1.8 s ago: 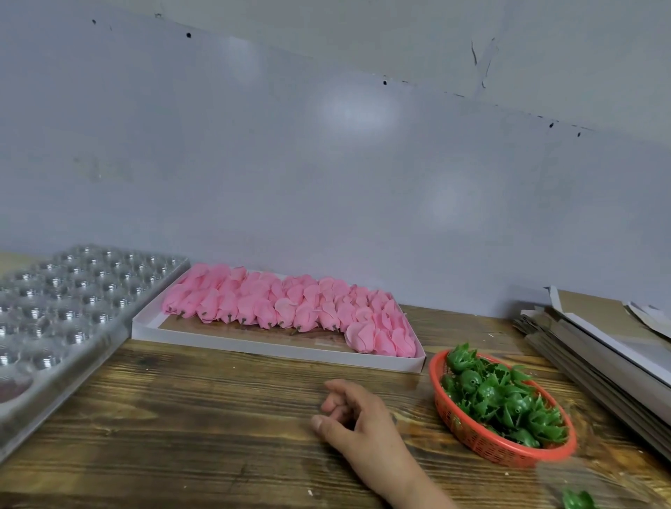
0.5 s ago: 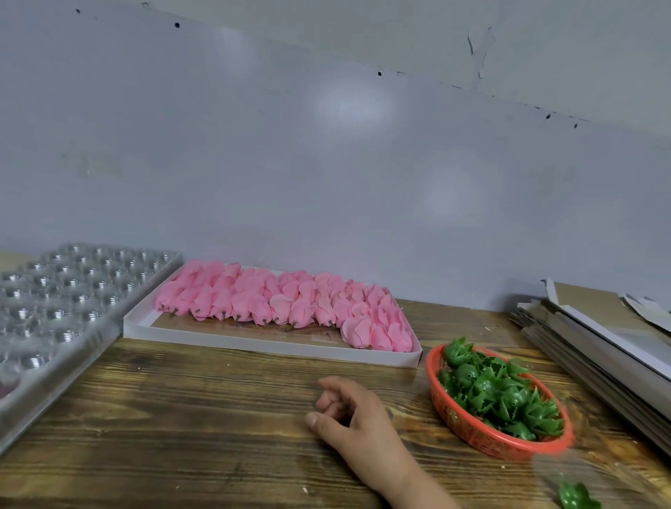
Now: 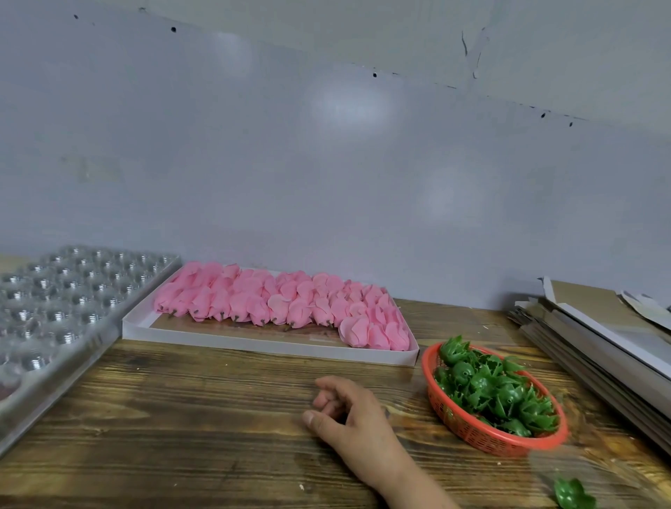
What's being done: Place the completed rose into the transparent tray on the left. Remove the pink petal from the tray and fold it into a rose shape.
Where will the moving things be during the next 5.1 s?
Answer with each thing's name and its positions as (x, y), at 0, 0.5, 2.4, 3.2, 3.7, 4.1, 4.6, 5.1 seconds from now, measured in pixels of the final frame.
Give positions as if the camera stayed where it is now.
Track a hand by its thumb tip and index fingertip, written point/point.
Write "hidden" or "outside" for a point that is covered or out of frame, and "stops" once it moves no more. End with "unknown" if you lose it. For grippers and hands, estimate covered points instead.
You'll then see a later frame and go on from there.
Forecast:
pink fabric rose: (353, 331) (353, 331) (353, 331) (353, 331) (353, 331) (349, 331) (338, 331) (347, 315)

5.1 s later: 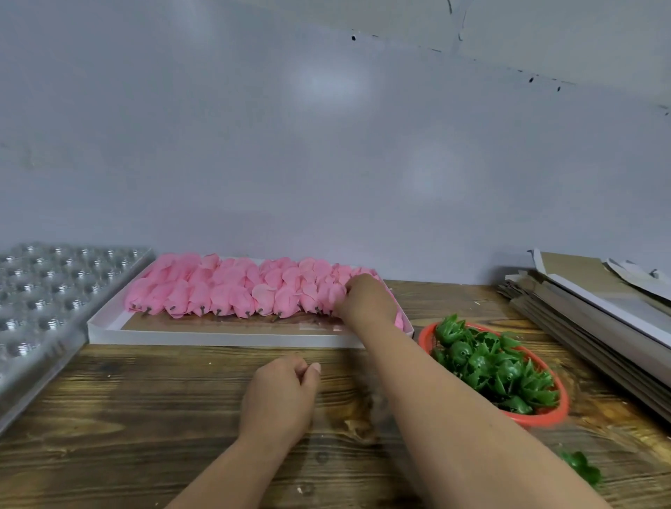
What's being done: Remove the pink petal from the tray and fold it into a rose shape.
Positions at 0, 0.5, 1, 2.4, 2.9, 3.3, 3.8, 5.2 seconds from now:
pink fabric rose: (338, 301) (351, 358) (355, 353) (320, 362) (323, 355) (323, 359) (313, 364) (297, 358)
left hand: (315, 356)/(310, 384) (333, 360)/(352, 368) (350, 357)/(370, 405) (320, 340)/(357, 348) (351, 349)/(387, 358) (326, 341)/(355, 355) (320, 345)/(338, 357) (305, 346)/(307, 342)
right hand: (345, 296)/(341, 297) (347, 360)/(348, 361) (352, 357)/(352, 354) (325, 378)/(327, 363) (325, 366)/(339, 352) (324, 379)/(339, 355) (324, 381)/(336, 383) (316, 346)/(327, 352)

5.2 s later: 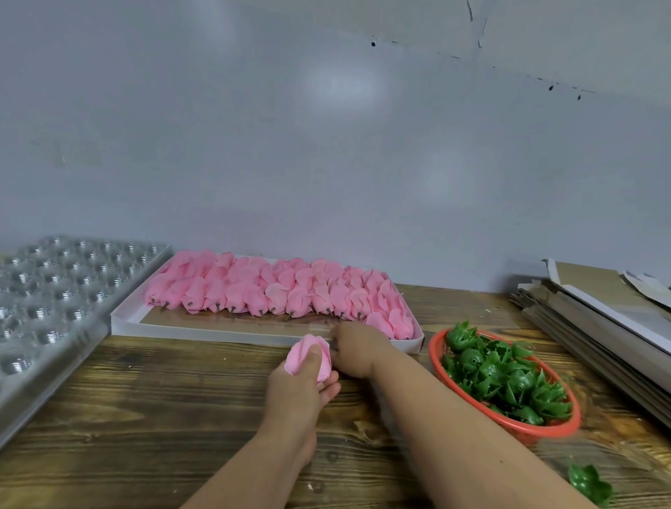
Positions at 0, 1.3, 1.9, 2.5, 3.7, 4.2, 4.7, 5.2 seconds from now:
pink fabric rose: (308, 357) (313, 357) (314, 362) (316, 357) (171, 309) (159, 313) stops
pink fabric rose with loose petals: (379, 324) (360, 310) (370, 339) (391, 337) (382, 359) (383, 356) (370, 348) (360, 357)
left hand: (316, 345)/(318, 342) (321, 344)/(319, 340) (323, 347)/(322, 349) (321, 346)/(321, 344) (171, 294)/(152, 296) (307, 344)/(293, 369) (386, 373)/(398, 378) (344, 382)/(354, 360)
right hand: (326, 346)/(337, 353) (368, 297)/(371, 306) (375, 321)/(372, 331) (382, 336)/(382, 346) (374, 361)/(375, 368) (376, 355)/(376, 367) (358, 355)/(361, 363) (356, 363)/(351, 362)

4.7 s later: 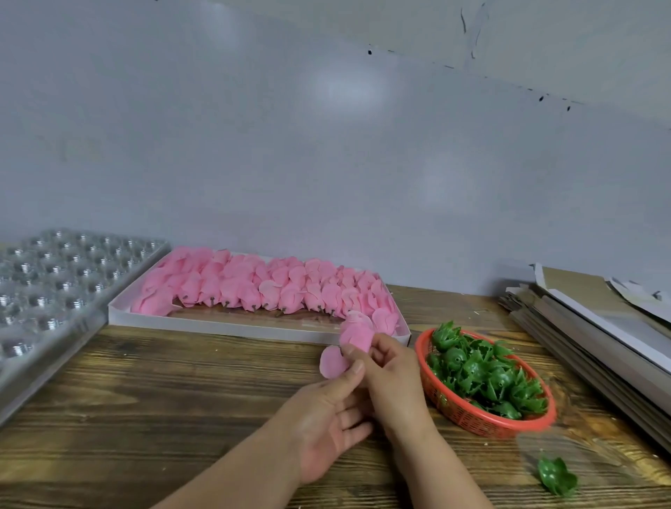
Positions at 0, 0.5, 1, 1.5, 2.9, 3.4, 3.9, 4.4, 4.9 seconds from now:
pink fabric rose with loose petals: (352, 340) (344, 348) (337, 355) (344, 355) (331, 376) (338, 382) (347, 389) stops
left hand: (367, 364)/(380, 371) (329, 373)/(339, 353) (320, 371)/(332, 368) (315, 337)/(356, 365) (336, 367)/(352, 362) (317, 348)/(356, 365) (320, 353)/(356, 379) (349, 377)/(353, 390) (341, 376)/(354, 381)
right hand: (343, 348)/(346, 356) (340, 355)/(336, 355) (340, 358)/(324, 365) (345, 355)/(347, 371) (348, 370)/(338, 367) (355, 366)/(356, 367) (358, 367)/(359, 371) (356, 364)/(353, 372) (355, 365)/(352, 365)

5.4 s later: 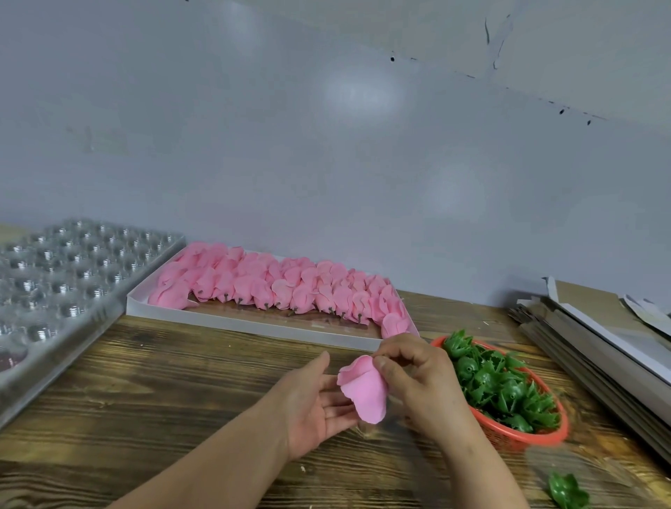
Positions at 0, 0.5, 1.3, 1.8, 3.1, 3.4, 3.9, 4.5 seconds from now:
pink fabric rose with loose petals: (364, 386) (355, 415) (356, 401) (353, 421) (329, 348) (320, 346) (321, 348) (331, 347)
left hand: (335, 354)/(360, 385) (407, 424)/(358, 316) (363, 435)/(371, 419) (353, 457)/(368, 453) (363, 339)/(371, 345) (336, 323)/(354, 335) (336, 324)/(355, 337) (342, 326)/(362, 335)
right hand: (374, 359)/(371, 365) (355, 381)/(353, 388) (378, 364)/(369, 363) (359, 417)/(341, 393) (337, 353)/(328, 358) (318, 381)/(323, 350) (320, 374)/(319, 340) (321, 372)/(329, 335)

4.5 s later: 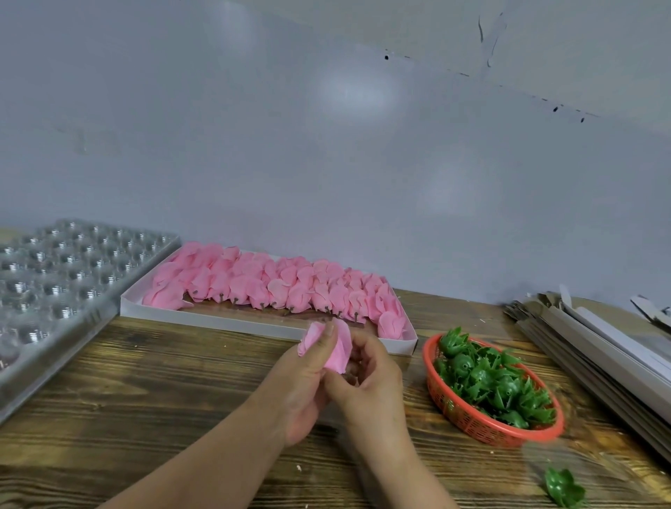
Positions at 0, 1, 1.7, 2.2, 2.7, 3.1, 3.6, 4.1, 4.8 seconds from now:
pink fabric rose with loose petals: (326, 345) (310, 350) (315, 345) (311, 347) (310, 349) (317, 346) (317, 344) (313, 344) (307, 346)
left hand: (338, 324)/(358, 334) (328, 324)/(348, 328) (368, 350)/(363, 337) (345, 336)/(357, 345) (342, 336)/(355, 344) (348, 340)/(364, 351) (349, 334)/(365, 346) (339, 329)/(359, 333) (313, 316)/(349, 342)
right hand: (316, 370)/(324, 334) (311, 373)/(324, 359) (315, 376)/(315, 354) (313, 373)/(324, 360) (309, 376)/(316, 372) (320, 372)/(328, 391) (320, 373)/(322, 380) (316, 373)/(326, 347) (308, 374)/(321, 349)

